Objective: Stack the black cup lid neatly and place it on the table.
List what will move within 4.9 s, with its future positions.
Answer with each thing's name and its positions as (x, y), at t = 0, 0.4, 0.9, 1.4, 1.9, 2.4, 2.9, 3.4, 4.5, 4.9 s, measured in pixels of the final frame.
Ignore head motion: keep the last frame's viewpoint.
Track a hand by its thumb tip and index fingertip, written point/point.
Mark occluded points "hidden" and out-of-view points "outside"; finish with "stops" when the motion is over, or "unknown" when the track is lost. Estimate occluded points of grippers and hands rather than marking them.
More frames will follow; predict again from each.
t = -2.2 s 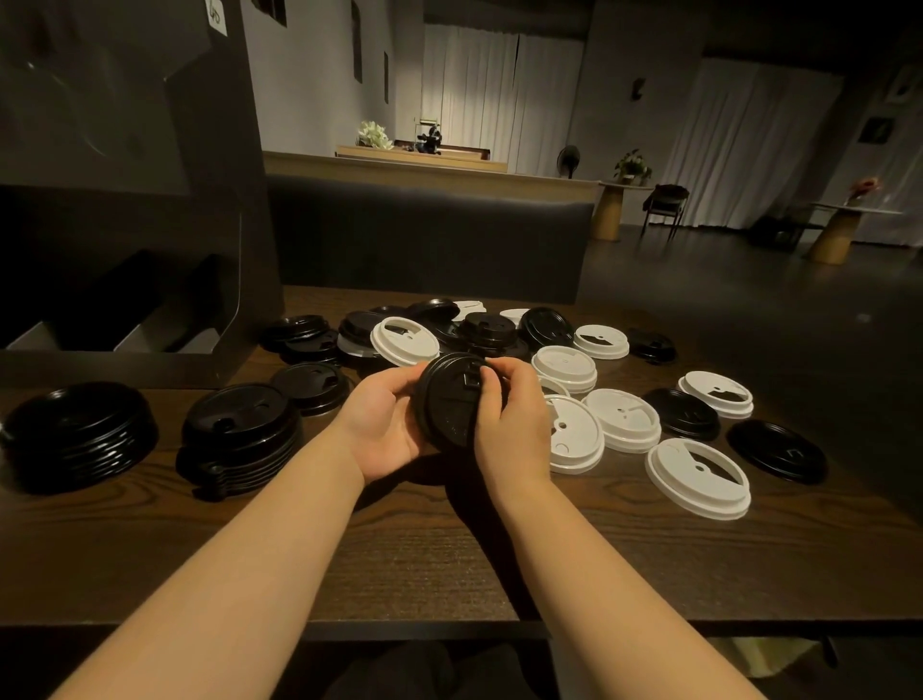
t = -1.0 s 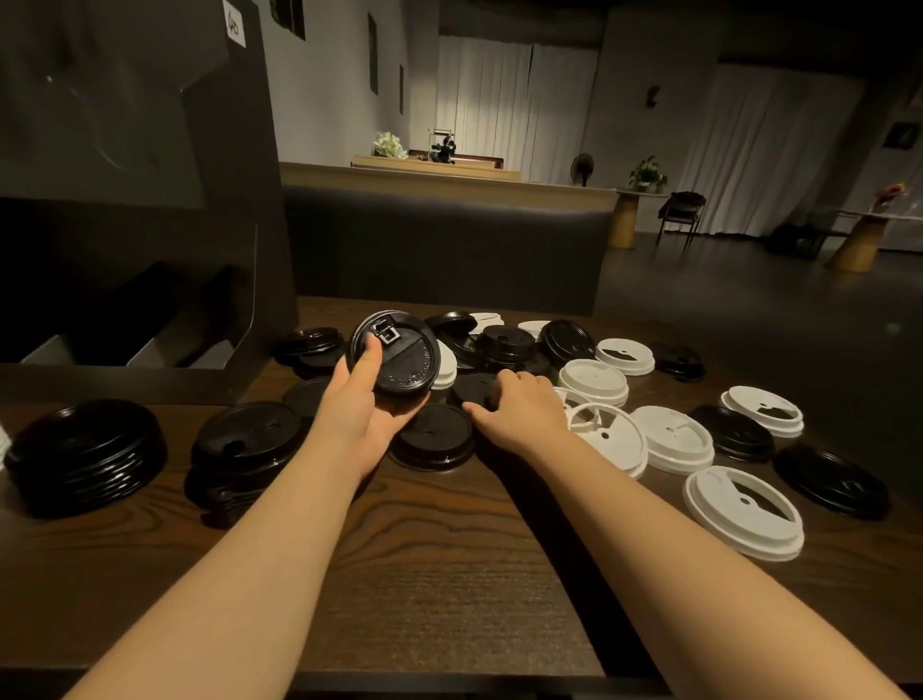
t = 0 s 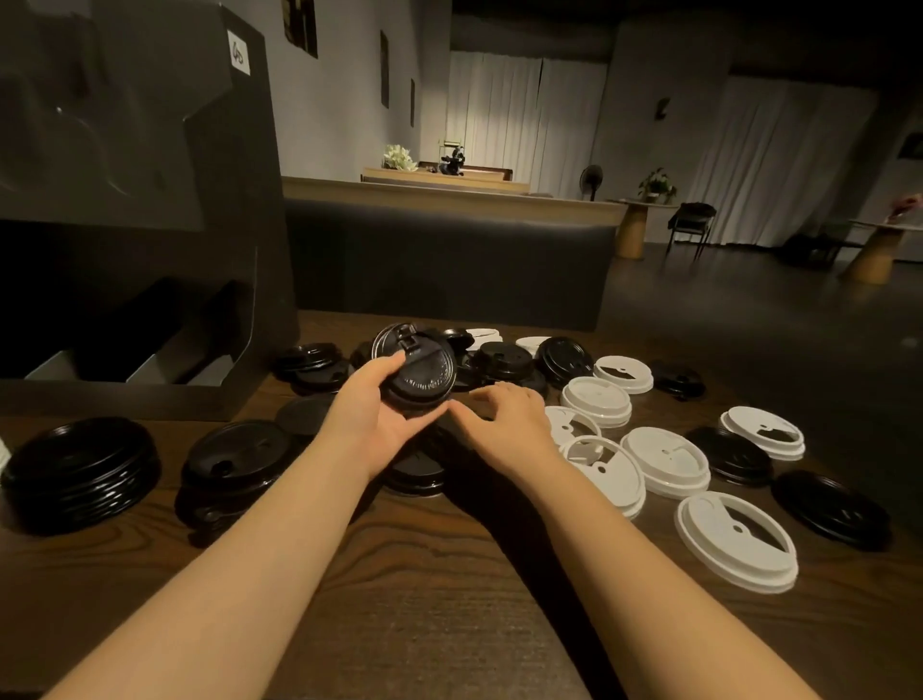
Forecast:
stack of black cup lids: (414, 365) (420, 318) (447, 335) (511, 376) (500, 380) (472, 361) (499, 366) (502, 367) (535, 388) (526, 390)
matte black cup lid: (459, 423) (410, 443) stops
glossy black cup lid: (832, 508) (832, 508) (832, 508) (832, 508) (701, 479) (708, 441) (640, 389) (549, 396) (549, 392) (529, 390)
left hand: (410, 360)/(409, 357) (425, 320)/(411, 326) (446, 332)/(438, 337) (501, 368)/(509, 367) (489, 368)/(497, 370) (461, 349)/(461, 354) (485, 356)/(493, 360) (487, 363)/(505, 361) (548, 400)/(541, 380) (531, 386)/(513, 364)
right hand: (450, 398)/(469, 389) (533, 381)/(536, 372) (559, 378)/(567, 374) (663, 443)/(687, 464) (672, 471)/(716, 473) (689, 413)/(733, 431) (611, 367)/(632, 372) (572, 363)/(543, 384) (550, 399)/(557, 447) (545, 400)/(562, 371)

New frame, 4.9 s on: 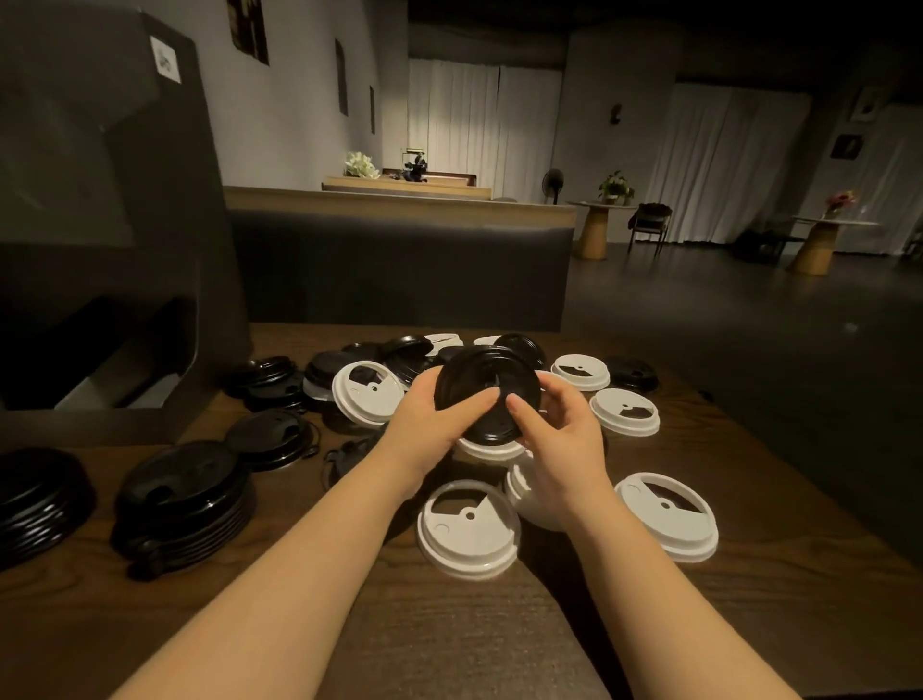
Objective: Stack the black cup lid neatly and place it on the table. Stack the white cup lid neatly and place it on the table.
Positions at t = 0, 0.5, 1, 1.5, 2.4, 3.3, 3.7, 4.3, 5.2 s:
stack of black cup lids: (486, 393) (401, 383) (169, 369) (79, 423) (110, 450) (64, 465) stops
glossy black cup lid: (487, 393) (379, 386) (77, 374) outside (11, 454) (9, 458) (9, 458) hidden hidden
white cup lid: (529, 494) (529, 494) (529, 494) (529, 494) (529, 494) (529, 494) (529, 494) (549, 486) (517, 416)
left hand: (490, 389)/(474, 368) (378, 350)/(387, 351) (61, 347)/(68, 378) outside outside (309, 342)/(321, 351) (470, 392)/(463, 367) (506, 434)/(463, 425) (486, 378)/(502, 393)
right hand: (505, 401)/(521, 372) (402, 350)/(388, 341) (123, 373)/(141, 340) outside/(38, 381) (20, 440)/(66, 419) (338, 351)/(340, 385) (491, 380)/(495, 392) (517, 429)/(535, 428) (483, 420)/(516, 355)

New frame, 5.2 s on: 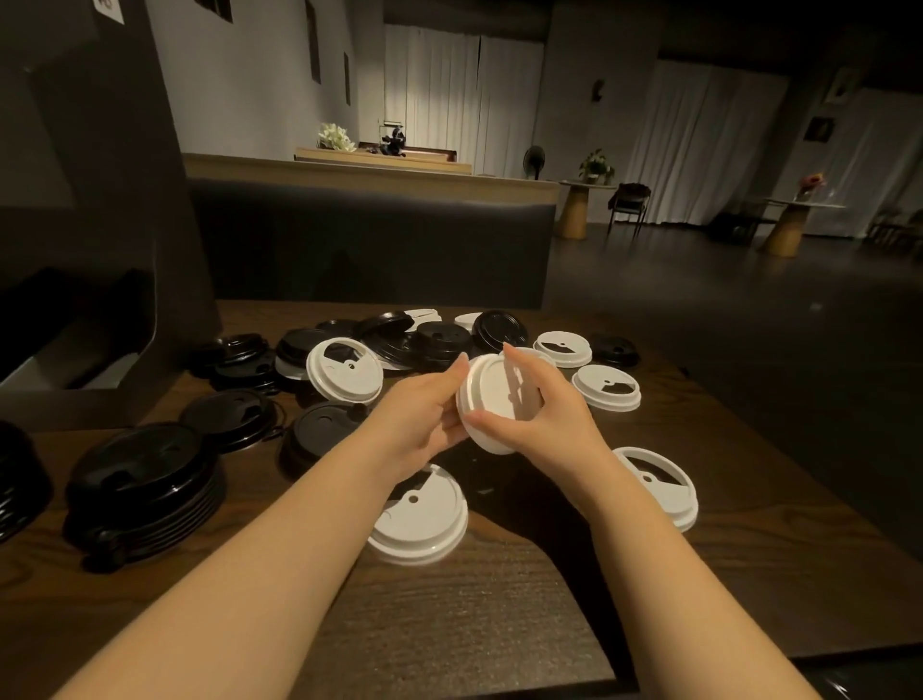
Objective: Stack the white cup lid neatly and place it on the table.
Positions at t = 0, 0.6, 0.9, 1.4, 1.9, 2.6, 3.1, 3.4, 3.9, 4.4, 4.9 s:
white cup lid: (499, 401) (525, 374) (490, 385) (483, 373) (465, 393) (466, 402) (410, 341) (405, 343) (400, 353) hidden hidden
white cup lid: (473, 403) (451, 377) (427, 397) (425, 384) (457, 399) (460, 406) (410, 345) (405, 347) (400, 356) hidden hidden
white cup lid: (420, 515) (420, 515) (420, 515) (420, 515) (420, 515) (420, 515) (420, 515) (406, 530) (468, 406) (474, 386) (468, 389)
left hand: (466, 361)/(483, 377) (441, 364)/(448, 364) (418, 341)/(434, 364) (418, 342)/(448, 358) (419, 348)/(457, 376) (418, 334)/(469, 388) (419, 344)/(413, 341) (391, 316)/(401, 322) (366, 324)/(403, 324) (441, 338)/(478, 360) (468, 368)/(475, 369)
right hand: (463, 406)/(498, 336) (484, 381)/(554, 314) (456, 421)/(504, 322) (457, 417)/(507, 323) (454, 440)/(479, 336) (459, 445)/(476, 342) (448, 441)/(473, 359) (405, 572)/(390, 450) (440, 434)/(480, 338) (441, 416)/(495, 331) (489, 379)/(477, 368)

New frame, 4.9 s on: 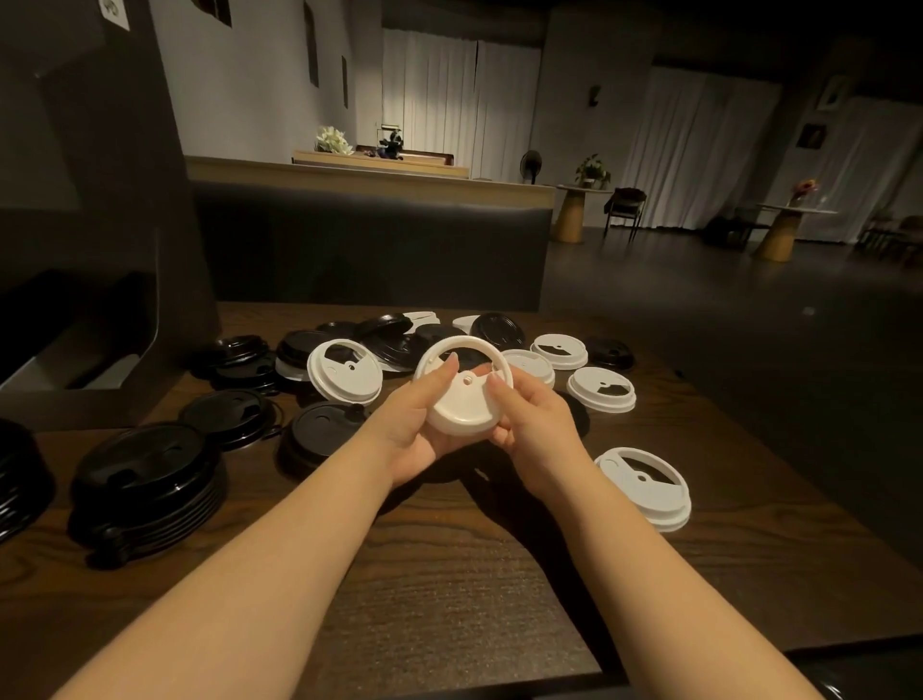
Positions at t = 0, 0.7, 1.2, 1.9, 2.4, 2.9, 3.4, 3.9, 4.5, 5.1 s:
white cup lid: (464, 385) (393, 335) (411, 350) (458, 361) (363, 295) outside outside outside outside outside
white cup lid: hidden (425, 421) (470, 443) stops
left hand: (465, 365)/(472, 367) (392, 330)/(375, 326) (400, 337)/(388, 339) (441, 349)/(441, 351) (341, 290)/(340, 285) outside outside outside outside outside
right hand: (485, 377)/(473, 366) (447, 396)/(433, 430) (500, 418)/(483, 410) (519, 363)/(514, 361) (398, 279)/(396, 272) outside/(30, 272) outside outside outside outside

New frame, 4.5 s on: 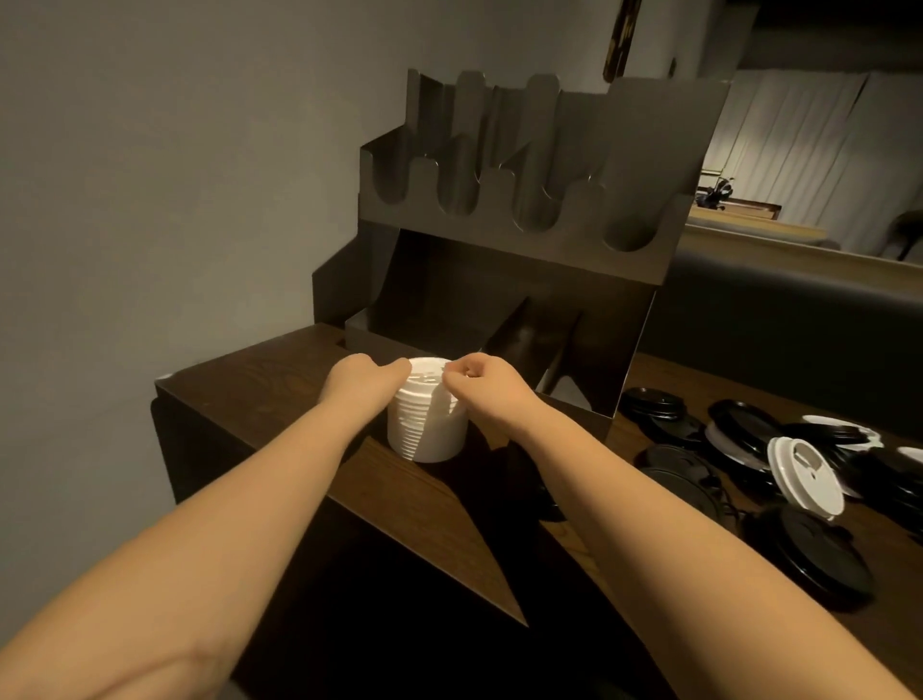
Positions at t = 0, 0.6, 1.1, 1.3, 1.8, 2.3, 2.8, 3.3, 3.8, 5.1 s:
left hand: (401, 360)/(371, 361) (426, 343)/(404, 335) (678, 310)/(640, 295) outside/(838, 363) outside outside outside outside outside outside
right hand: (446, 372)/(442, 368) (440, 366)/(443, 366) (704, 343)/(689, 326) outside outside outside outside outside outside outside

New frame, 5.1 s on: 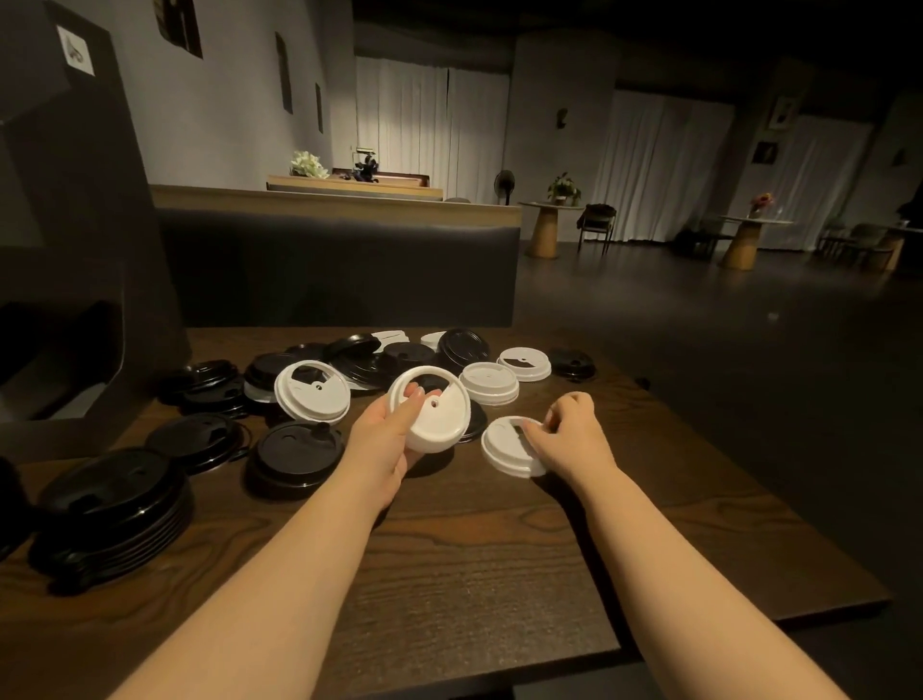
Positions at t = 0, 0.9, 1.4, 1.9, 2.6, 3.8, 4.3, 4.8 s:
white cup lid: (516, 446) (454, 428) (457, 426) (463, 428) (434, 383) outside outside outside
left hand: (422, 391)/(418, 387) (414, 396)/(440, 396) (414, 412)/(446, 407) (420, 406)/(450, 407) (428, 353)/(432, 366) outside outside outside
right hand: (523, 414)/(544, 423) (442, 466)/(458, 368) (445, 459)/(467, 372) (446, 462)/(464, 377) (440, 385)/(435, 363) outside outside outside

